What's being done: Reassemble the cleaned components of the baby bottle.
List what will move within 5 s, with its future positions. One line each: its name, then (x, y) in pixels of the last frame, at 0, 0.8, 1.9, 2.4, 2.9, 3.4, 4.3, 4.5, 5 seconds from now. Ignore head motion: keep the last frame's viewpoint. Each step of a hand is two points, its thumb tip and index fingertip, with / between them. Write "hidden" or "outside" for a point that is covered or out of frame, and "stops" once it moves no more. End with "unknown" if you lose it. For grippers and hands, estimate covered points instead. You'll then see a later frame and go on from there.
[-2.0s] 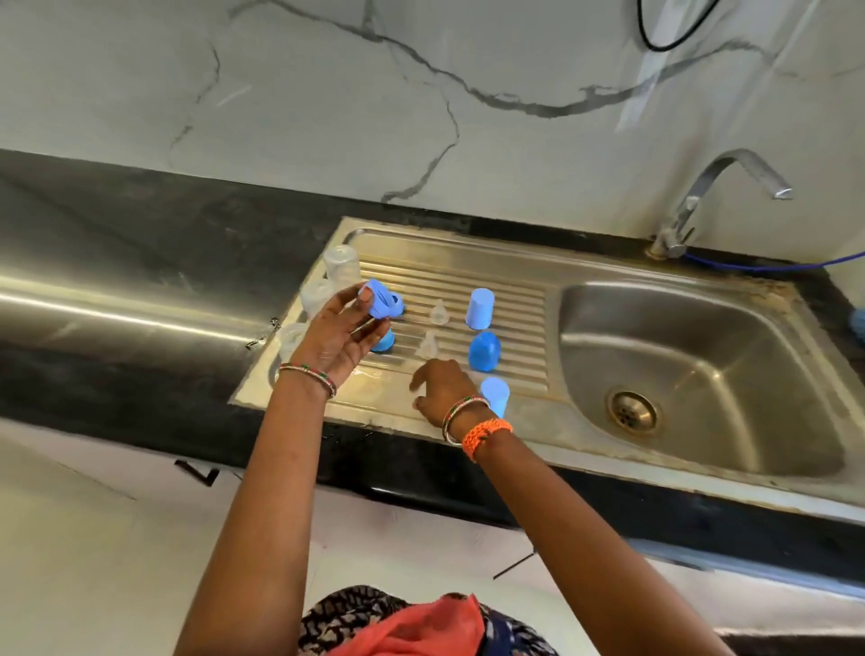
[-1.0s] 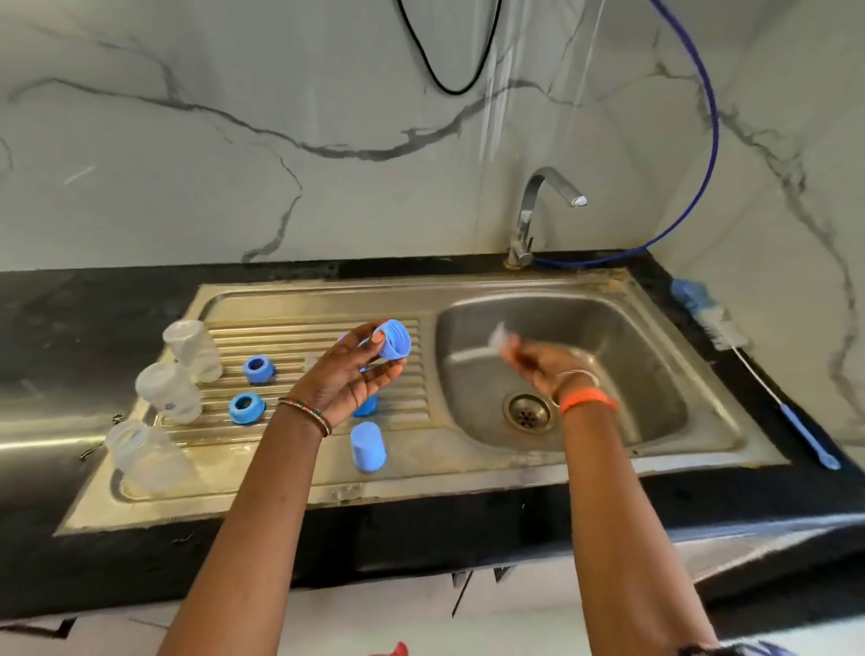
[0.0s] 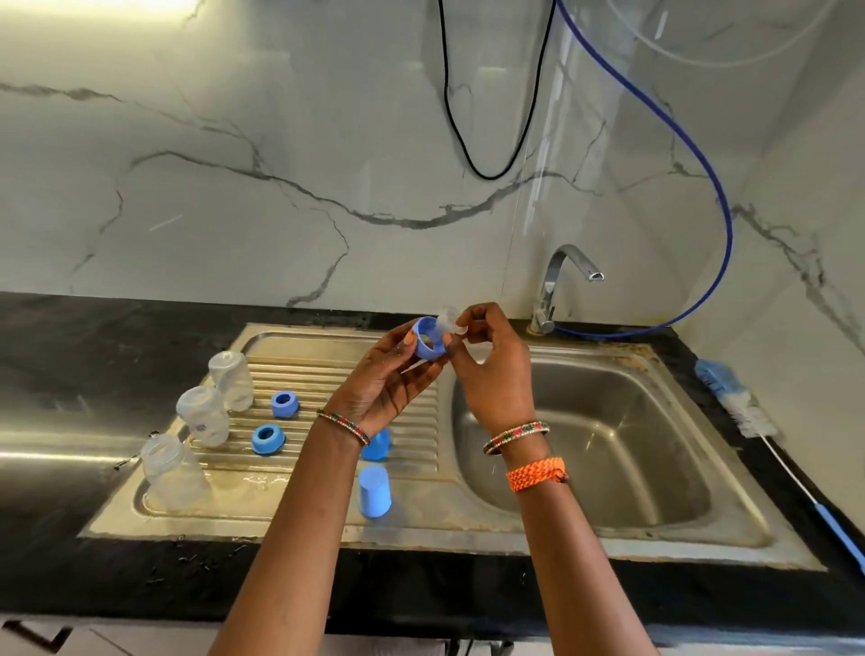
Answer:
light blue screw ring: (430, 337) (401, 339) (387, 356) (396, 357) (394, 359) (398, 354) (398, 354) (396, 341) (389, 344)
clear silicone nipple: (449, 323) (401, 341) (387, 357) (396, 358) (393, 359) (397, 356) (394, 356) (394, 345) (385, 347)
left hand: (423, 346)/(434, 328) (390, 348)/(408, 329) (386, 360)/(395, 352) (393, 360)/(401, 357) (389, 353)/(396, 353) (386, 346)/(403, 344) (381, 347)/(401, 352) (389, 350)/(404, 347) (378, 350)/(386, 344)
right hand: (446, 336)/(458, 322) (389, 346)/(409, 322) (386, 356)/(392, 348) (395, 357)/(404, 357) (392, 353)/(386, 347) (397, 349)/(398, 346) (385, 350)/(394, 345) (392, 333)/(393, 327) (369, 350)/(383, 330)

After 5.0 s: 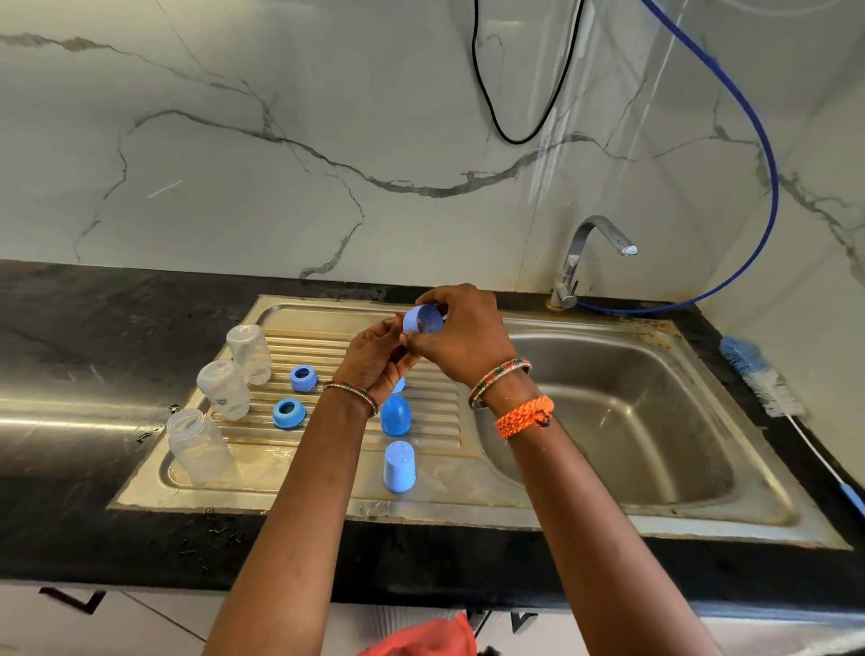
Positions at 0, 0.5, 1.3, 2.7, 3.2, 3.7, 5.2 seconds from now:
light blue screw ring: (422, 321) (410, 327) (429, 315) (417, 320) (382, 354) (240, 388) (369, 292)
clear silicone nipple: (418, 324) (410, 327) (427, 316) (417, 323) (342, 347) (267, 371) hidden
slim clear baby bottle: (200, 445) (200, 445) (200, 445) (200, 445) (200, 445) (200, 445) (343, 317)
left hand: (408, 327)/(417, 320) (415, 326)/(423, 320) (408, 299)/(425, 306) (407, 313)/(409, 317) (379, 359)/(379, 335) (209, 416)/(127, 410) (367, 338)/(333, 285)
right hand: (403, 327)/(415, 305) (412, 320)/(414, 314) (418, 315)/(426, 302) (424, 309)/(422, 319) (388, 348)/(389, 344) (256, 385)/(246, 375) (354, 272)/(379, 293)

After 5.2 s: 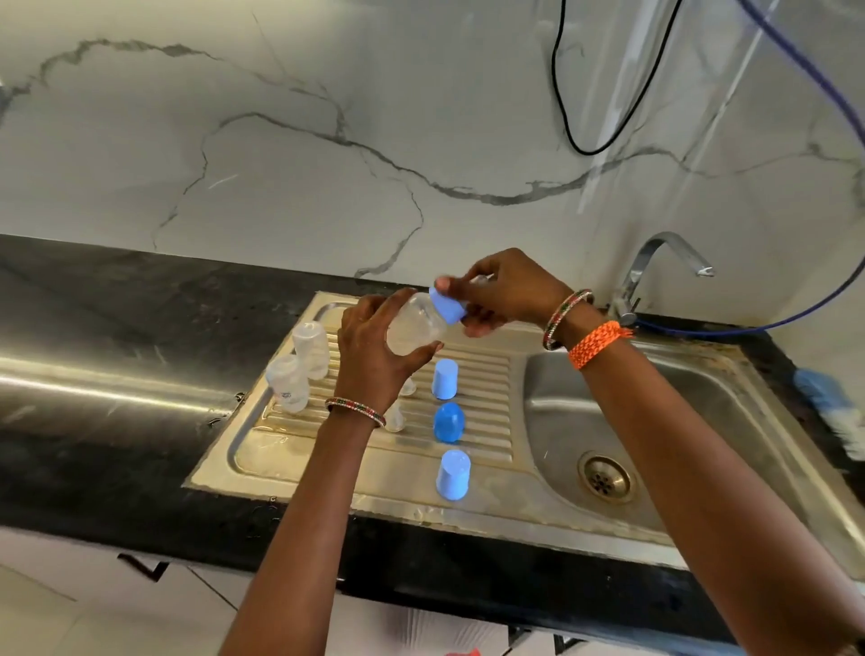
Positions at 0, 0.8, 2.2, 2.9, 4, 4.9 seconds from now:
light blue screw ring: (447, 303) (418, 329) (511, 356) (524, 343) (498, 298) (484, 298)
clear silicone nipple: hidden hidden (520, 337) (542, 328) hidden hidden
slim clear baby bottle: (414, 325) (398, 346) (490, 392) (493, 373) (477, 328) (478, 322)
light blue bottle cap: (453, 475) (453, 475) (620, 447) (582, 328) (513, 276) (489, 285)
left hand: (439, 347)/(409, 293) (417, 366)/(390, 313) (514, 395)/(506, 384) (505, 367)/(501, 365) (508, 351)/(472, 314) (430, 320)/(442, 310)
right hand: (436, 283)/(456, 305) (403, 334)/(416, 321) (616, 429)/(620, 428) (606, 324)/(599, 313) (476, 310)/(501, 296) (472, 313)/(485, 300)

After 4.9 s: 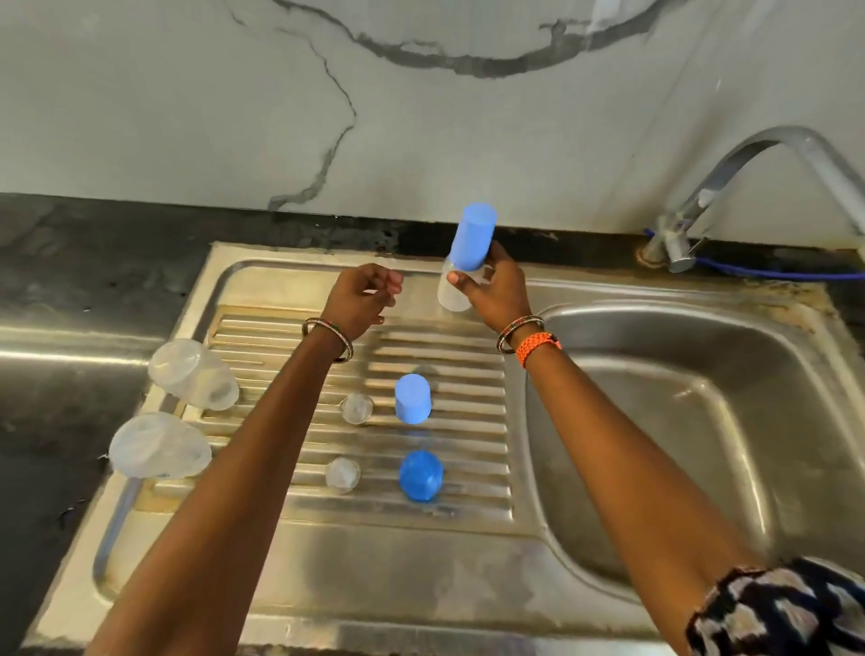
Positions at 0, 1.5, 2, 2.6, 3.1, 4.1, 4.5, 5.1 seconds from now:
wide printed baby bottle: (160, 446) (203, 446) (322, 441) (327, 424) (614, 476) (165, 552) (150, 577) (150, 577)
turquoise screw ring: (264, 473) (264, 473) (264, 473) (264, 473) (264, 473) (264, 473) (250, 471) (732, 309)
left hand: (384, 295)/(401, 283) (117, 442)/(120, 430) (217, 387)/(190, 332) (217, 390)/(190, 322) (484, 416)/(470, 345) (157, 608)/(135, 543) (110, 619)/(103, 543) (456, 393)/(487, 362)
right hand: (448, 278)/(467, 250) (147, 462)/(213, 406) (282, 452)/(334, 402) (286, 429)/(336, 381) (607, 450)/(645, 404) (159, 621)/(163, 535) (238, 492)/(224, 439) (677, 334)/(715, 303)

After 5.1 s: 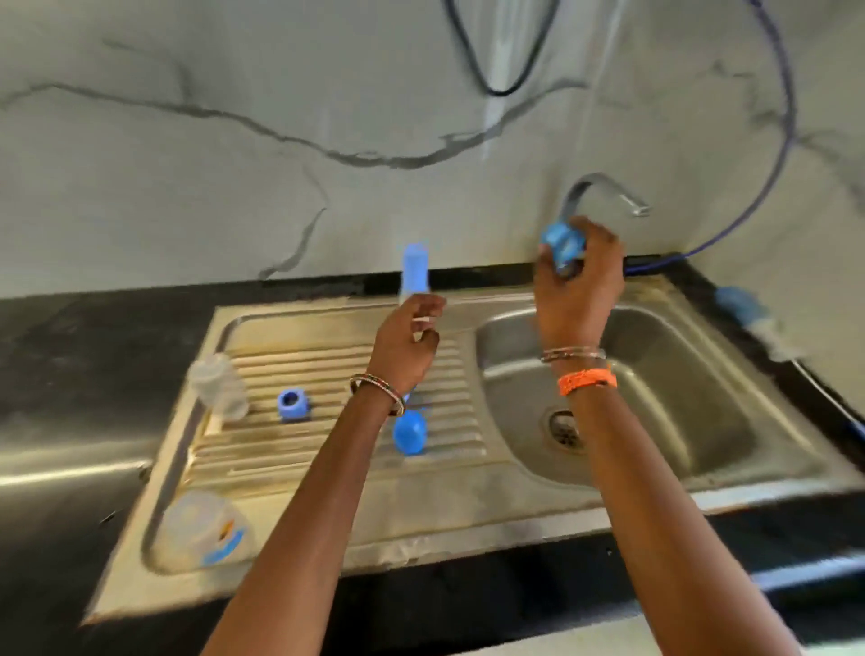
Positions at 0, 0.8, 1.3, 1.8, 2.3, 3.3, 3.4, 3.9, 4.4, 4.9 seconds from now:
turquoise screw ring: (562, 245) (443, 345) (285, 409) (417, 377) (492, 366) (503, 297) (506, 297) (491, 294) (492, 316) (499, 325)
clear silicone nipple: hidden hidden hidden (577, 388) (566, 339) hidden hidden (505, 302) (507, 322) (516, 332)
left hand: (426, 330)/(442, 308) (413, 349)/(429, 365) (268, 391)/(286, 399) (410, 371)/(432, 375) (489, 355)/(497, 361) (491, 283)/(513, 287) (496, 288)/(513, 288) (486, 305)/(508, 304) (494, 320)/(505, 315) (502, 334)/(510, 330)
right hand: (536, 258)/(551, 241) (437, 353)/(448, 348) (347, 428)/(335, 418) (583, 370)/(563, 372) (570, 347)/(576, 330) (524, 298)/(516, 287) (516, 302)/(505, 289) (490, 308)/(510, 268) (507, 319)/(500, 307) (505, 327)/(508, 319)

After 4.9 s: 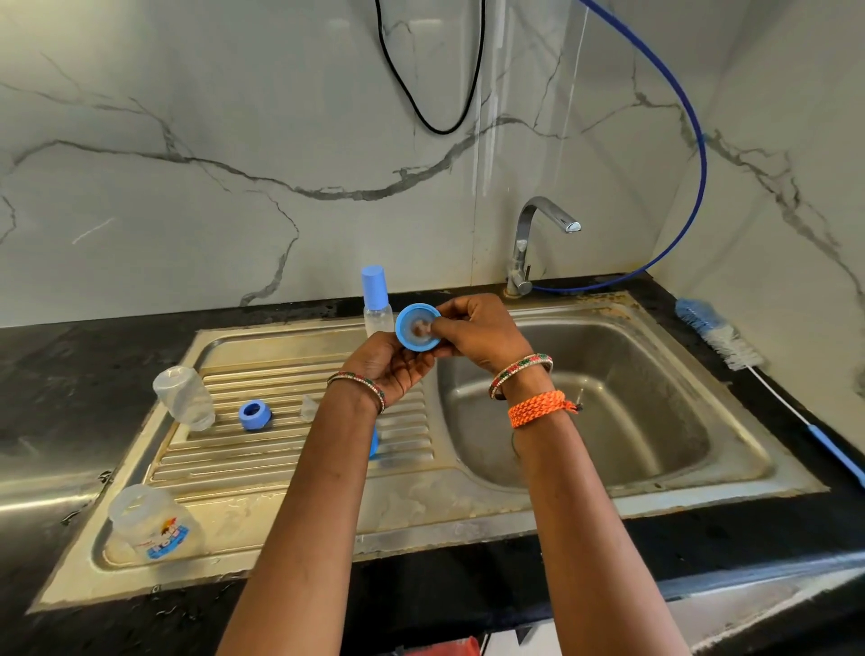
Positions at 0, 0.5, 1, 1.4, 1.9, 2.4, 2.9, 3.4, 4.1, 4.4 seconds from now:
turquoise screw ring: (419, 327) (442, 337) (436, 322) (448, 313) (451, 318) (457, 315) (427, 327) (428, 326) (421, 334) (442, 326)
clear silicone nipple: (419, 329) (442, 339) (436, 325) (447, 316) (451, 315) (454, 315) (426, 327) (426, 326) (419, 336) (443, 326)
left hand: (422, 336)/(429, 332) (428, 328)/(432, 330) (433, 328)/(439, 330) (437, 317)/(441, 303) (442, 314)/(436, 292) (416, 284)/(439, 302) (422, 304)/(424, 306) (422, 299)/(419, 314) (416, 306)/(414, 320) (422, 317)/(444, 322)
right hand: (418, 327)/(425, 321) (445, 339)/(450, 337) (441, 307)/(438, 311) (451, 306)/(453, 299) (442, 308)/(443, 301) (455, 311)/(449, 308) (421, 321)/(432, 308) (413, 321)/(428, 305) (413, 326)/(417, 314) (437, 315)/(430, 319)

